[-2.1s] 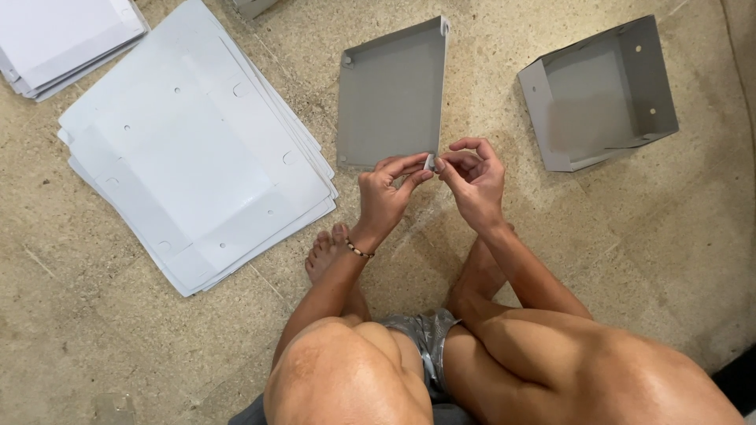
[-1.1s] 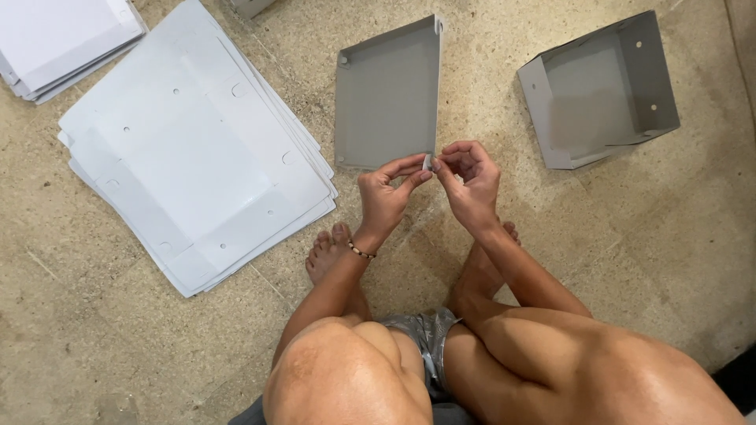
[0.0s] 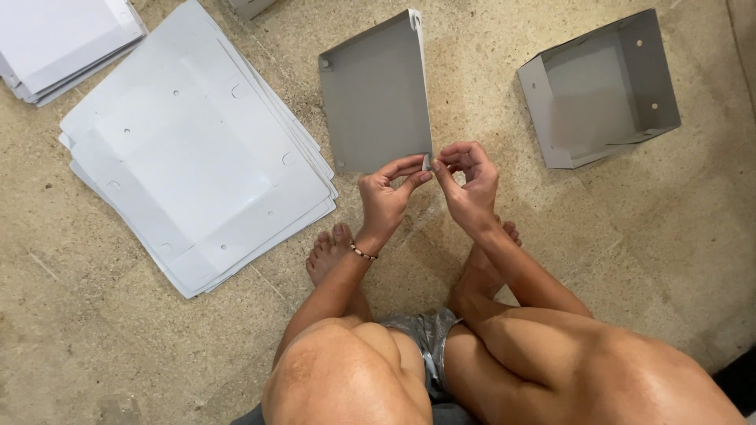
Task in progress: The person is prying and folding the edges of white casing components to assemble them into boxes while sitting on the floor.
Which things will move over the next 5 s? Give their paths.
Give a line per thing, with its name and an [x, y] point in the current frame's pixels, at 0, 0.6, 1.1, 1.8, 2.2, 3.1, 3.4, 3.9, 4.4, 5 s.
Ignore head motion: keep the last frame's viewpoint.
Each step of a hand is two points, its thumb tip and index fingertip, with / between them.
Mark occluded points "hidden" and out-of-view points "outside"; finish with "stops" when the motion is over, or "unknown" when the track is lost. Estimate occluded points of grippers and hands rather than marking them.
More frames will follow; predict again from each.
shallow white box lid with grey inside: [377, 97] [378, 103] [375, 110] [362, 110] [372, 121] [433, 184] [429, 187] [431, 189] [423, 192] [366, 174]
left hand: [431, 172]/[424, 158] [430, 172]/[424, 157] [428, 167]/[424, 159] [430, 167]/[422, 156] [446, 178]/[429, 167] [450, 174]/[444, 150] [454, 178]/[449, 154] [453, 173]/[448, 154] [442, 163]/[418, 151] [276, 153]/[267, 168]
right hand: [431, 162]/[444, 154] [428, 163]/[437, 160] [435, 168]/[430, 162] [421, 192]/[419, 161] [440, 196]/[435, 181] [469, 189]/[463, 154] [462, 191]/[454, 155] [459, 194]/[451, 155] [434, 224]/[453, 162] [563, 141]/[576, 136]

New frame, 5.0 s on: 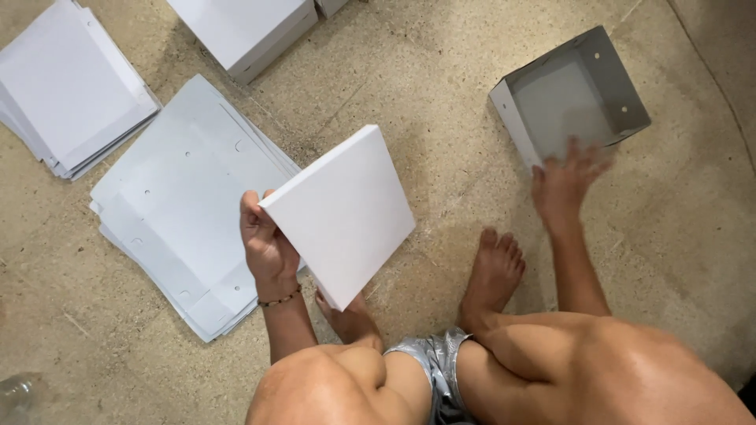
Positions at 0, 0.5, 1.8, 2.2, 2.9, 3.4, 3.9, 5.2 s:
shallow white box lid with grey inside: [343, 215] [376, 232] [486, 197] [513, 177] [448, 189] [427, 171] [429, 179] [430, 179]
deep white box base with grey inside: [568, 102] [458, 166] [445, 159] [427, 182] [422, 183] [422, 183] hidden hidden
left hand: [264, 205]/[258, 218] [273, 204]/[277, 219] [397, 182]/[386, 178] [379, 213]/[376, 199] [389, 230]/[381, 213] [377, 205]/[365, 193] [386, 213]/[373, 215] [381, 224]/[371, 227]
right hand: [536, 167]/[548, 162] [446, 209]/[445, 204] [545, 199]/[535, 184] [561, 194]/[549, 183] [493, 195]/[503, 181] [466, 171]/[487, 166] [472, 194]/[492, 191] [485, 222]/[488, 216]

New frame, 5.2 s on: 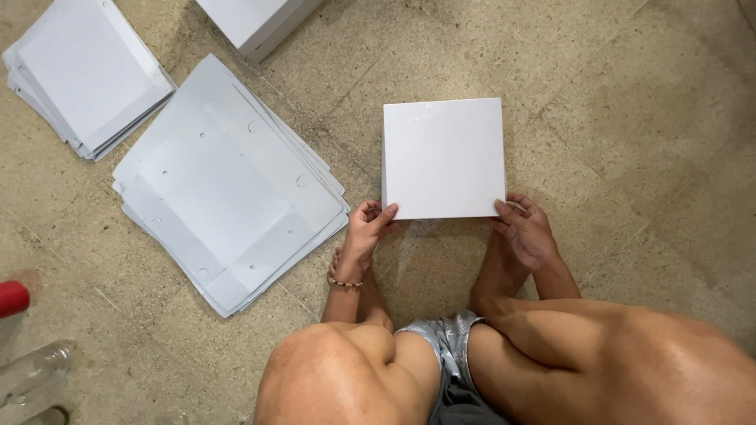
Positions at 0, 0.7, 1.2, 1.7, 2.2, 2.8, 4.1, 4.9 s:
shallow white box lid with grey inside: [444, 158] [443, 163] [446, 158] [441, 163] [430, 190] [425, 189] outside outside
deep white box base with grey inside: hidden hidden hidden hidden [427, 146] [425, 141] outside outside
left hand: [393, 204]/[384, 207] [398, 203]/[368, 187] [440, 178]/[434, 144] [436, 179]/[377, 145] [409, 209]/[350, 155] [392, 213]/[360, 165] outside [225, 247]/[195, 270]
right hand: [501, 203]/[506, 198] [499, 194]/[528, 178] [482, 162]/[495, 125] [489, 149]/[484, 155] [476, 208]/[487, 156] [475, 220]/[489, 156] [486, 169]/[489, 149] [395, 168]/[386, 135]

